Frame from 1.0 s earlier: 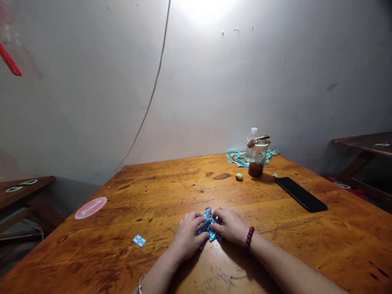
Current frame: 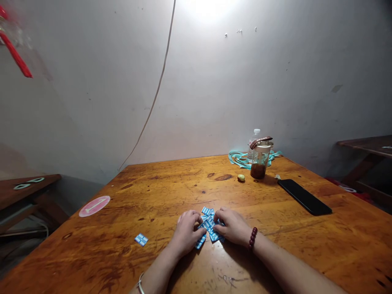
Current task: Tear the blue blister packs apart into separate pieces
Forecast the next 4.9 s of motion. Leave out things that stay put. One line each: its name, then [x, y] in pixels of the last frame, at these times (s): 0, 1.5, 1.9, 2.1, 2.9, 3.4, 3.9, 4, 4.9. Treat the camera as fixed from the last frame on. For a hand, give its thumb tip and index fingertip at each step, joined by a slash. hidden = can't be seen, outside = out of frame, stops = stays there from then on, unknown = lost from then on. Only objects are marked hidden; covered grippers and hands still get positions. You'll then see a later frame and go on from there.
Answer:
pile of blue blister packs: [209, 225] [213, 226] [213, 226] [214, 226] [208, 223] [215, 230] [213, 232] [215, 233] [218, 232]
left hand: [205, 227]/[204, 225] [200, 235]/[198, 230] [202, 239]/[199, 237] [200, 231]/[198, 235] [200, 223]/[202, 210] [195, 221]/[201, 219] [209, 236]/[213, 225] [207, 233]/[211, 223] [205, 226]/[208, 228]
right hand: [216, 226]/[215, 223] [223, 198]/[216, 202] [243, 187]/[217, 187] [243, 186]/[218, 186] [215, 223]/[211, 212] [224, 213]/[219, 211] [219, 224]/[218, 227] [220, 216]/[220, 220] [226, 240]/[220, 228]

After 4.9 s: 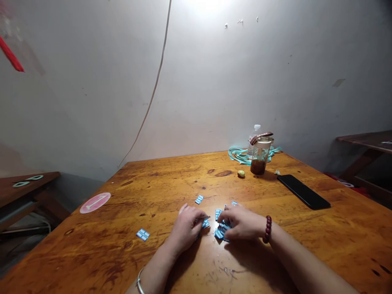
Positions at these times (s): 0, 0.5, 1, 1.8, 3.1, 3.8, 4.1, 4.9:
left hand: [206, 221]/[209, 223] [208, 220]/[210, 220] [200, 212]/[203, 206] [206, 218]/[210, 220] [205, 221]/[205, 215] [197, 215]/[197, 213] [202, 220]/[203, 219] [202, 204]/[202, 201]
right hand: [226, 235]/[220, 223] [225, 213]/[222, 217] [231, 207]/[221, 205] [222, 234]/[221, 229] [228, 220]/[225, 218] [224, 219]/[222, 209] [226, 212]/[224, 214] [224, 213]/[222, 215]

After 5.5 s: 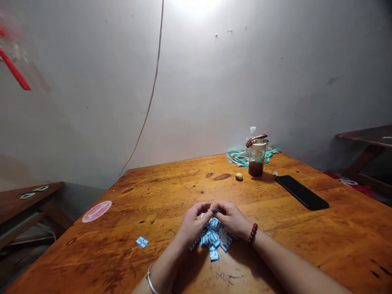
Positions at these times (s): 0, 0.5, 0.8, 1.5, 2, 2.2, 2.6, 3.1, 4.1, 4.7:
small stack of blue blister pieces: [214, 212] [188, 207] [189, 210] [189, 211] [192, 210] [190, 211] [195, 213] [196, 214] [186, 208] [188, 209]
left hand: [211, 213]/[213, 206] [196, 208]/[198, 209] [197, 209]/[199, 211] [198, 210]/[201, 212] [199, 210]/[201, 212] [199, 210]/[202, 211] [206, 214]/[209, 215] [204, 213]/[207, 216] [194, 206]/[196, 208] [195, 207]/[196, 209]
right hand: [215, 212]/[214, 216] [220, 206]/[219, 210] [220, 211]/[221, 215] [218, 221]/[216, 219] [220, 213]/[216, 213] [218, 209]/[215, 209] [211, 213]/[209, 212] [213, 209]/[213, 212] [222, 205]/[221, 211] [221, 211]/[220, 214]

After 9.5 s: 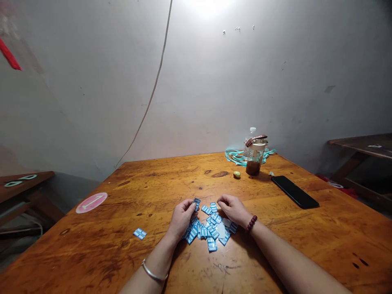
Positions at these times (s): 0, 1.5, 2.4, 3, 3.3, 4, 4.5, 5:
pile of blue blister packs: [210, 227] [211, 226] [209, 225] [207, 225] [201, 226] [207, 226] [219, 225] [219, 225]
small stack of blue blister pieces: [197, 203] [196, 204] [197, 204] [192, 201] [188, 199] [190, 201] [191, 201] [194, 202]
left hand: [197, 204]/[199, 206] [198, 203]/[199, 206] [198, 203]/[199, 206] [193, 201]/[194, 202] [189, 198]/[191, 200] [190, 200]/[193, 201] [191, 200]/[193, 201] [195, 202]/[196, 204]
right hand: [221, 203]/[219, 207] [224, 218]/[222, 208] [221, 214]/[220, 209] [224, 204]/[220, 202] [204, 237]/[201, 233] [213, 216]/[215, 219] [222, 203]/[222, 209] [215, 221]/[214, 219]

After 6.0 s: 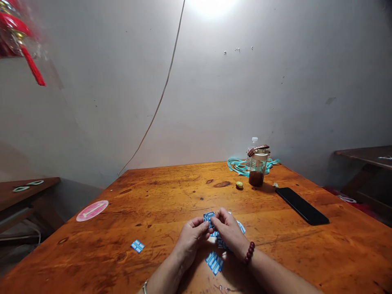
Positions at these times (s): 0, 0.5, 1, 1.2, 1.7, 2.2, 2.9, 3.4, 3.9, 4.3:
small stack of blue blister pieces: [209, 219] [197, 213] [193, 210] [189, 209] [190, 209] [193, 211] [206, 220] [208, 221] [208, 222] [194, 211]
left hand: [210, 221]/[211, 220] [199, 215]/[198, 214] [193, 211]/[192, 212] [191, 210]/[191, 210] [191, 210]/[191, 211] [194, 211]/[193, 212] [207, 220]/[206, 221] [208, 221]/[208, 224] [209, 222]/[210, 223] [196, 212]/[195, 213]
right hand: [212, 217]/[216, 223] [221, 214]/[222, 217] [225, 215]/[224, 216] [223, 230]/[218, 221] [224, 220]/[224, 225] [222, 229]/[217, 224] [212, 220]/[210, 216] [213, 218]/[214, 221] [212, 219]/[215, 222] [230, 204]/[228, 205]

